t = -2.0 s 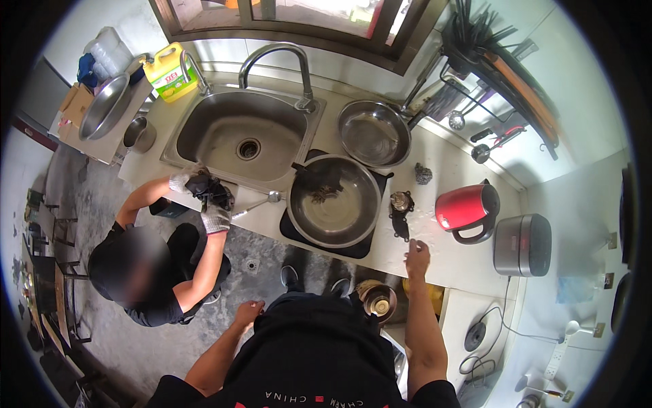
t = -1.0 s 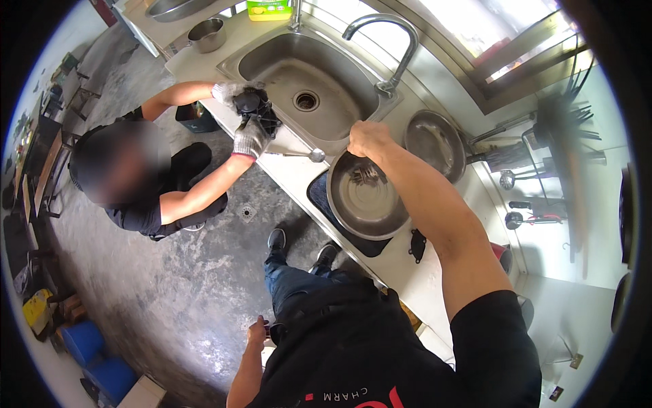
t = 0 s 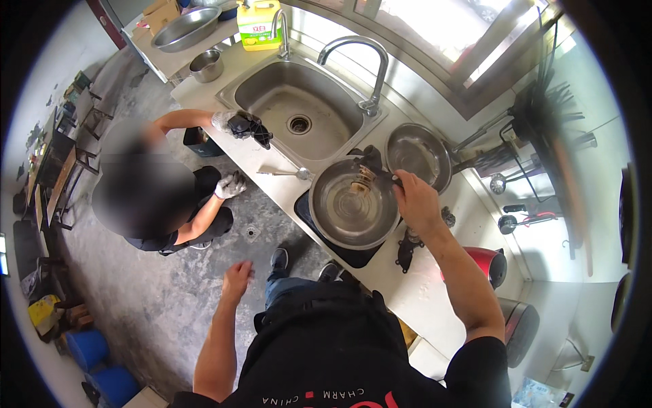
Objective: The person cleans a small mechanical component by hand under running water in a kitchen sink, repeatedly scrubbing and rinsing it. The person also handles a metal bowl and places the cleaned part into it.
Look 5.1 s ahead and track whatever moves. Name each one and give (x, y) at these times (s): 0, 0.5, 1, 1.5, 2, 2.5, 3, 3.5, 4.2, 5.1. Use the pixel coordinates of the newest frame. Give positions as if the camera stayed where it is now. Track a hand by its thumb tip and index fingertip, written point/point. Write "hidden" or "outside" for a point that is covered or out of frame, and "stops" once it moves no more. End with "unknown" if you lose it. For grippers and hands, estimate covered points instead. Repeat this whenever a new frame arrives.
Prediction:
black thermostat housing with metal spring: (371, 171) (380, 173) (412, 176) (419, 186) (432, 203) (439, 207) (405, 211) (375, 183) (359, 143) (311, 126)
left hand: (250, 263)/(251, 268) (382, 175)/(360, 160) (401, 188)/(391, 165) (293, 251)/(289, 241) (294, 293)/(294, 290) (293, 295)/(293, 293) (263, 279)/(264, 277) (339, 191)/(344, 165) (329, 135)/(337, 114) (293, 116)/(293, 117)
right hand: (398, 187)/(399, 173) (408, 201)/(407, 190) (393, 205)/(399, 189) (398, 216)/(400, 218) (415, 223)/(416, 230) (417, 230)/(417, 237) (377, 231)/(373, 234) (376, 211)/(371, 202) (365, 156)/(364, 157) (359, 130)/(365, 128)

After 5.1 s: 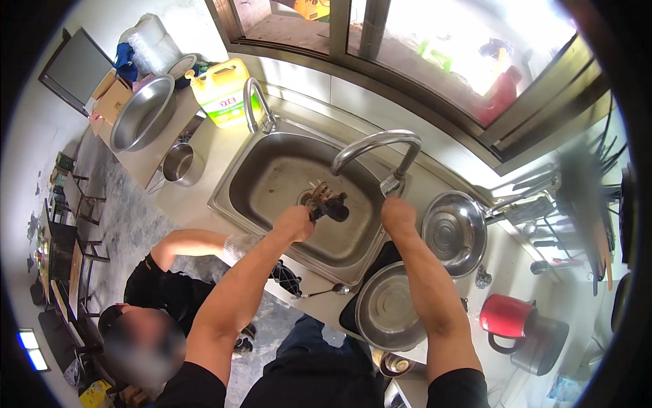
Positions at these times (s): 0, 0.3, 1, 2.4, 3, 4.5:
black thermostat housing with metal spring: (325, 203) (330, 210) (311, 205) (299, 197) (306, 196) (302, 200)
left hand: (310, 222)/(309, 219) (303, 219)/(304, 217) (282, 211)/(288, 208) (295, 185)/(295, 195) (304, 188)/(302, 198) (299, 195)/(302, 199)
right hand: (386, 212)/(390, 206) (384, 210)/(384, 209) (335, 183)/(333, 181) (318, 187)/(314, 192) (327, 182)/(322, 184) (317, 181)/(315, 188)

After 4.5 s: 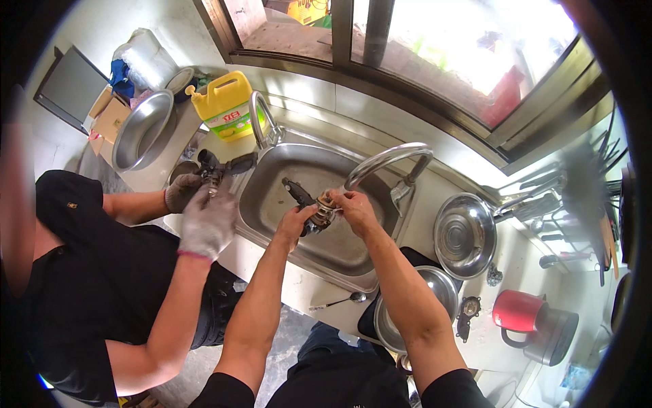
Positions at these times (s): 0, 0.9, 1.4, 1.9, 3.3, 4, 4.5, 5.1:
left hand: (313, 207)/(316, 209) (318, 202)/(322, 205) (317, 203)/(324, 207) (321, 200)/(322, 204) (327, 199)/(323, 202) (325, 199)/(323, 201) (323, 202)/(321, 206) (323, 195)/(328, 204)
right hand: (332, 192)/(329, 199) (341, 188)/(334, 193) (341, 189)/(340, 200) (345, 185)/(338, 199) (346, 178)/(338, 198) (350, 182)/(339, 198) (339, 189)/(338, 204) (351, 181)/(340, 202)

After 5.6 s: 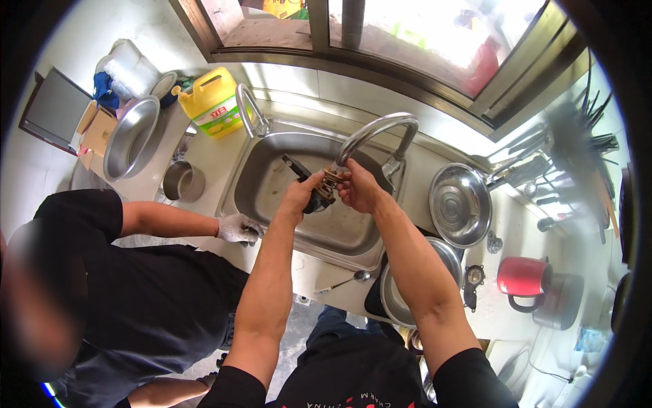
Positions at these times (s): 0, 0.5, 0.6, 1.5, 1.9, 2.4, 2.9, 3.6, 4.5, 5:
black thermostat housing with metal spring: (321, 189) (321, 189) (321, 190) (319, 189) (320, 188) (332, 194) (338, 195) (337, 191) (344, 198) (351, 200)
left hand: (320, 174)/(324, 182) (318, 175)/(322, 182) (318, 175)/(321, 182) (317, 176)/(316, 182) (320, 176)/(318, 177) (321, 180)/(324, 181) (299, 191)/(303, 181) (331, 164)/(331, 168) (332, 175)/(334, 180) (333, 182)/(333, 183)
right hand: (346, 157)/(340, 178) (342, 157)/(338, 179) (340, 159)/(338, 180) (335, 162)/(340, 181) (344, 158)/(341, 177) (334, 182)/(335, 178) (335, 183)/(330, 181) (344, 182)/(337, 179) (347, 183)/(346, 182) (359, 189)/(352, 181)

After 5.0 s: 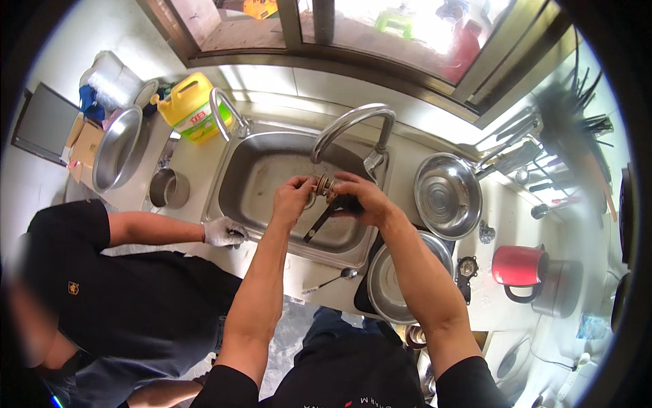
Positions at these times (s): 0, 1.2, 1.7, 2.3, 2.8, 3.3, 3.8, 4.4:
black thermostat housing with metal spring: (332, 198) (315, 280) (319, 284) (320, 285) (319, 284) (320, 285) (320, 283) (314, 281)
left hand: (313, 180)/(314, 181) (309, 280)/(323, 274) (318, 285)/(329, 277) (317, 292)/(330, 286) (317, 293)/(329, 285) (317, 293)/(329, 286) (315, 289)/(328, 283) (311, 283)/(322, 278)
right hand: (338, 186)/(333, 178) (315, 294)/(308, 261) (319, 296)/(309, 273) (319, 298)/(310, 276) stops

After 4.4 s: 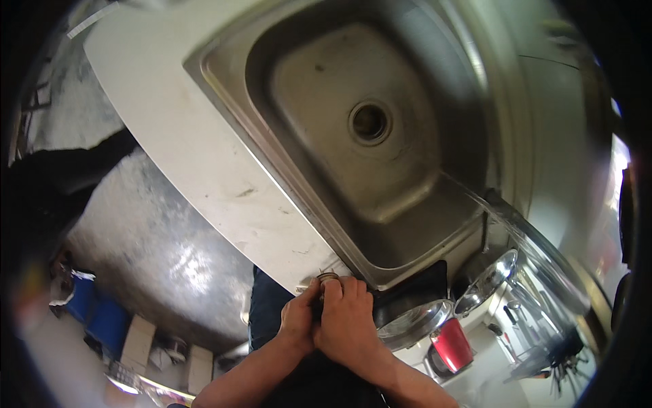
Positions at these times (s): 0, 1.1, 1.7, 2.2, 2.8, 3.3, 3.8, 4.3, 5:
black thermostat housing with metal spring: (325, 286) (445, 194) (442, 198) (447, 203) (453, 202) (452, 210) (442, 199) (453, 201) (456, 202)
left hand: (316, 279)/(334, 281) (462, 205)/(456, 161) (458, 208)/(465, 172) (458, 214)/(469, 175) (467, 211)/(479, 174) (466, 222)/(477, 177) (448, 201)/(444, 150) (471, 212)/(461, 157) (475, 210)/(462, 158)
right hand: (324, 319)/(329, 288) (449, 246)/(468, 215) (440, 216)/(459, 181) (440, 224)/(464, 188) (442, 222)/(471, 186) (441, 226)/(475, 195) (441, 236)/(474, 200) (449, 229)/(479, 193) (451, 228)/(484, 193)

